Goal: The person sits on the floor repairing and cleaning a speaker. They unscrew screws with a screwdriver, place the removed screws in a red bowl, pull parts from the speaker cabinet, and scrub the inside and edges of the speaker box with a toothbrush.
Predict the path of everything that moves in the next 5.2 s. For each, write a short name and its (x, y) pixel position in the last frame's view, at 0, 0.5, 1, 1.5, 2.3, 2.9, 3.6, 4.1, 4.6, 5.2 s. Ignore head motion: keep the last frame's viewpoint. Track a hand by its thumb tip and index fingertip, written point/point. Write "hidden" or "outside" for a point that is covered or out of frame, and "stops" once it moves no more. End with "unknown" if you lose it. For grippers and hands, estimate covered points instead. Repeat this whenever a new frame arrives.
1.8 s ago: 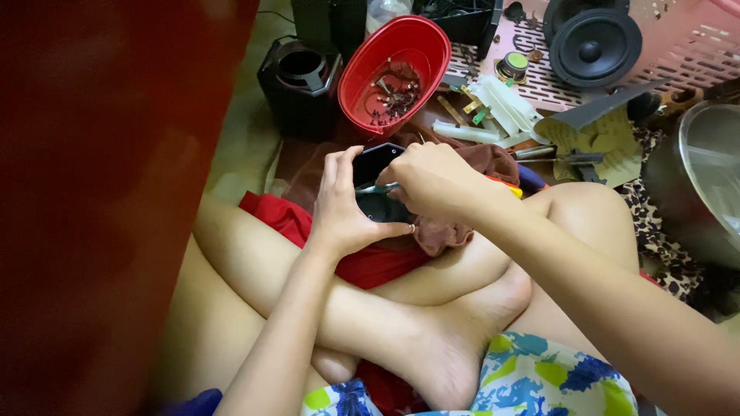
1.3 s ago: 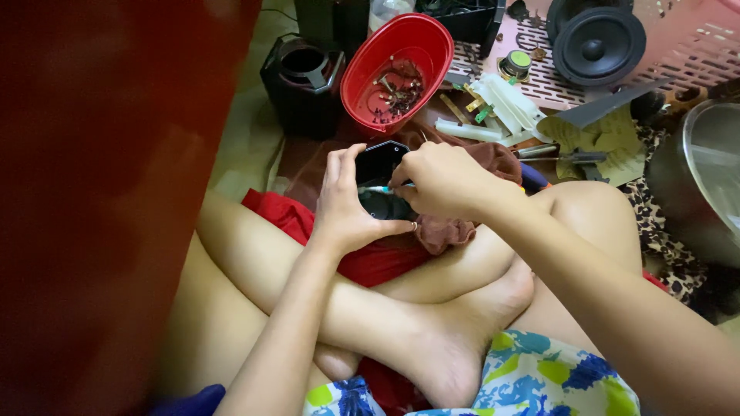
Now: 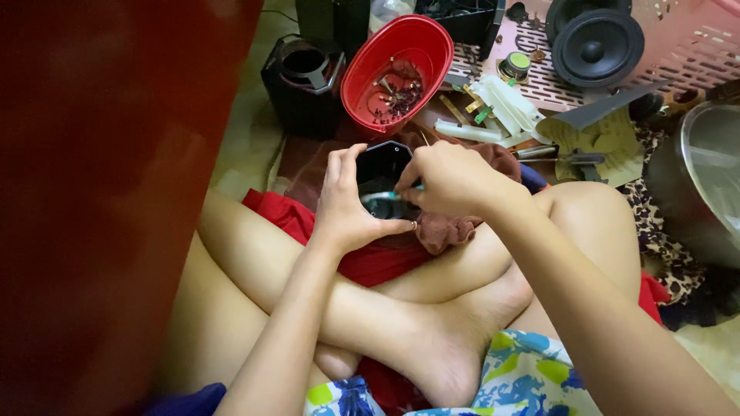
white and teal toothbrush: (405, 194) (408, 202) (405, 187) (402, 193) (407, 206) (397, 191) (390, 166) (390, 154) (385, 163) (380, 163)
right hand: (400, 196)/(401, 195) (406, 202)/(401, 203) (405, 190)/(400, 191) (395, 195)/(390, 196) (395, 208)/(393, 210) (396, 196)/(388, 196) (380, 134)/(384, 165) (384, 103)/(377, 147) (384, 123)/(372, 169) (364, 124)/(367, 170)

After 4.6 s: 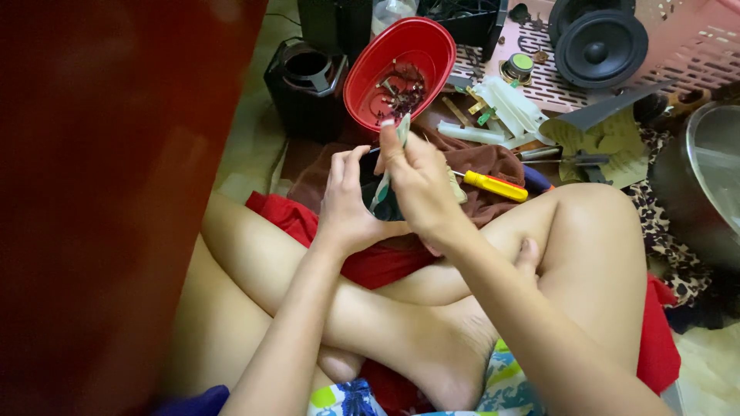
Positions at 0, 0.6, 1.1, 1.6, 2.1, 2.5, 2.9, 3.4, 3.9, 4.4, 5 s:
white and teal toothbrush: (390, 165) (384, 165) (382, 176) (389, 176) (400, 168) (402, 164) (408, 170) (418, 160) (422, 163) (422, 171) (417, 159)
right hand: (389, 125)/(377, 171) (369, 127)/(371, 172) (360, 152)/(380, 187) (354, 145)/(389, 186) (365, 137)/(407, 178) (366, 131)/(406, 172) (372, 134)/(411, 168) (386, 115)/(424, 145) (393, 131)/(427, 147) (393, 140)/(422, 154) (392, 136)/(414, 147)

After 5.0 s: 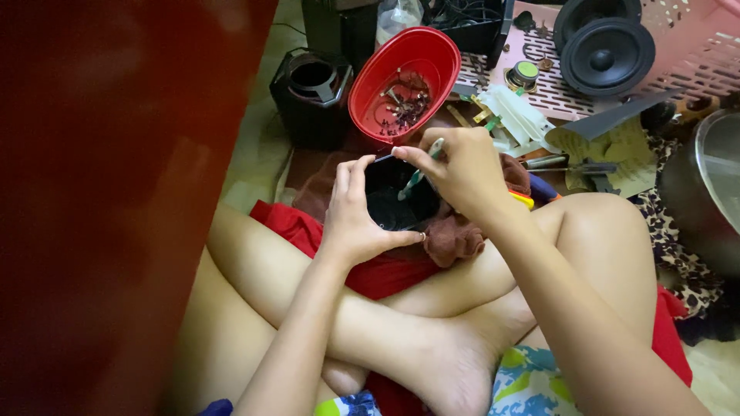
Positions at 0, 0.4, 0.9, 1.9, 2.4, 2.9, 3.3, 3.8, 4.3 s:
white and teal toothbrush: (421, 170) (439, 144) (437, 139) (396, 150) (419, 148) (413, 148) (402, 149) (410, 149) (414, 147)
right hand: (396, 147)/(418, 158) (413, 113)/(435, 133) (425, 130)/(428, 125) (401, 121)/(399, 135) (460, 110)/(442, 129) (445, 112)/(424, 131) (414, 116)/(412, 136) (421, 116)/(416, 133) (429, 111)/(419, 132)

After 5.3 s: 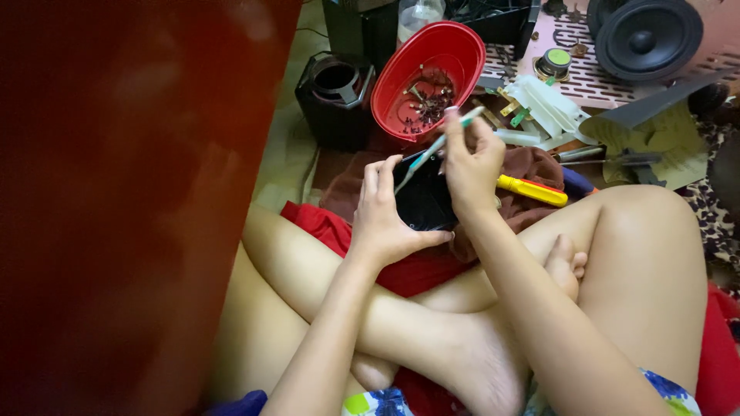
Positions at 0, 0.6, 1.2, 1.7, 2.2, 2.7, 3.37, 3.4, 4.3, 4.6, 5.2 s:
white and teal toothbrush: (437, 146) (452, 145) (440, 147) (441, 148) (431, 150) (420, 146) (433, 143) (433, 143) (435, 141) (423, 147) (422, 147)
right hand: (447, 112)/(441, 129) (488, 110)/(472, 128) (452, 109)/(456, 125) (446, 113)/(457, 125) (424, 119)/(432, 129) (409, 136)/(414, 144) (426, 124)/(431, 138) (426, 123)/(431, 137) (426, 123)/(432, 132) (408, 132)/(420, 142) (406, 134)/(420, 142)

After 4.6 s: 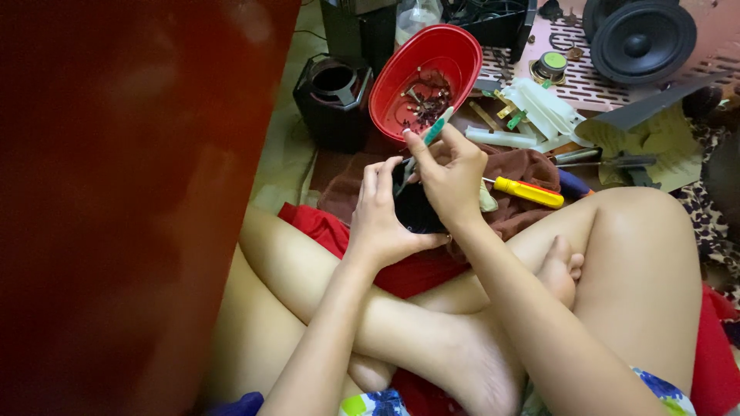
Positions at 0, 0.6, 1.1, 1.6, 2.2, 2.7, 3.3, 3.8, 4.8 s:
white and teal toothbrush: (421, 148) (420, 148) (425, 146) (436, 143) (442, 143) (441, 143) (441, 156) (432, 167) (442, 152)
left hand: (445, 242)/(403, 159) (444, 242)/(403, 159) (443, 240)/(403, 158) (445, 243)/(405, 160) (446, 247)/(406, 163) (452, 238)/(393, 165) (432, 254)/(410, 165) (417, 264)/(423, 152) (448, 248)/(406, 161)
right hand: (406, 133)/(418, 143) (404, 135)/(418, 143) (413, 128)/(423, 140) (427, 127)/(435, 132) (434, 129)/(441, 138) (432, 125)/(436, 129) (441, 136)/(441, 142) (426, 154)/(427, 156) (443, 133)/(441, 137)

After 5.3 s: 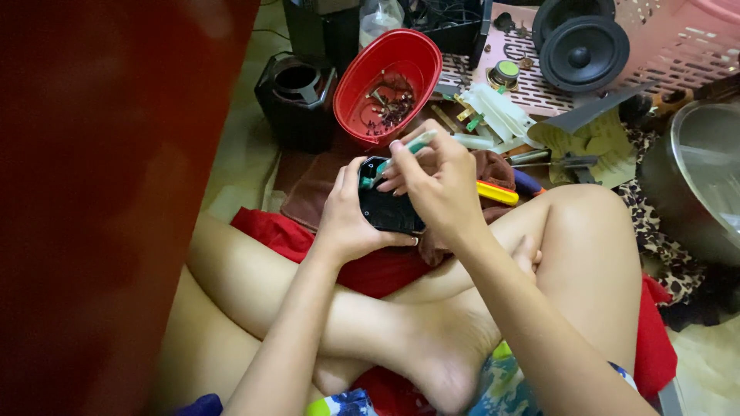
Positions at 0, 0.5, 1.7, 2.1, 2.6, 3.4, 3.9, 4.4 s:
white and teal toothbrush: (397, 158) (393, 167) (380, 174) (372, 185) (376, 174) (375, 164) (384, 161) (398, 151)
right hand: (395, 145)/(392, 147) (387, 153)/(389, 162) (372, 159)/(373, 165) (358, 181)/(361, 186) (363, 163)/(366, 175) (364, 147)/(367, 156) (375, 146)/(378, 150) (397, 130)/(395, 139)

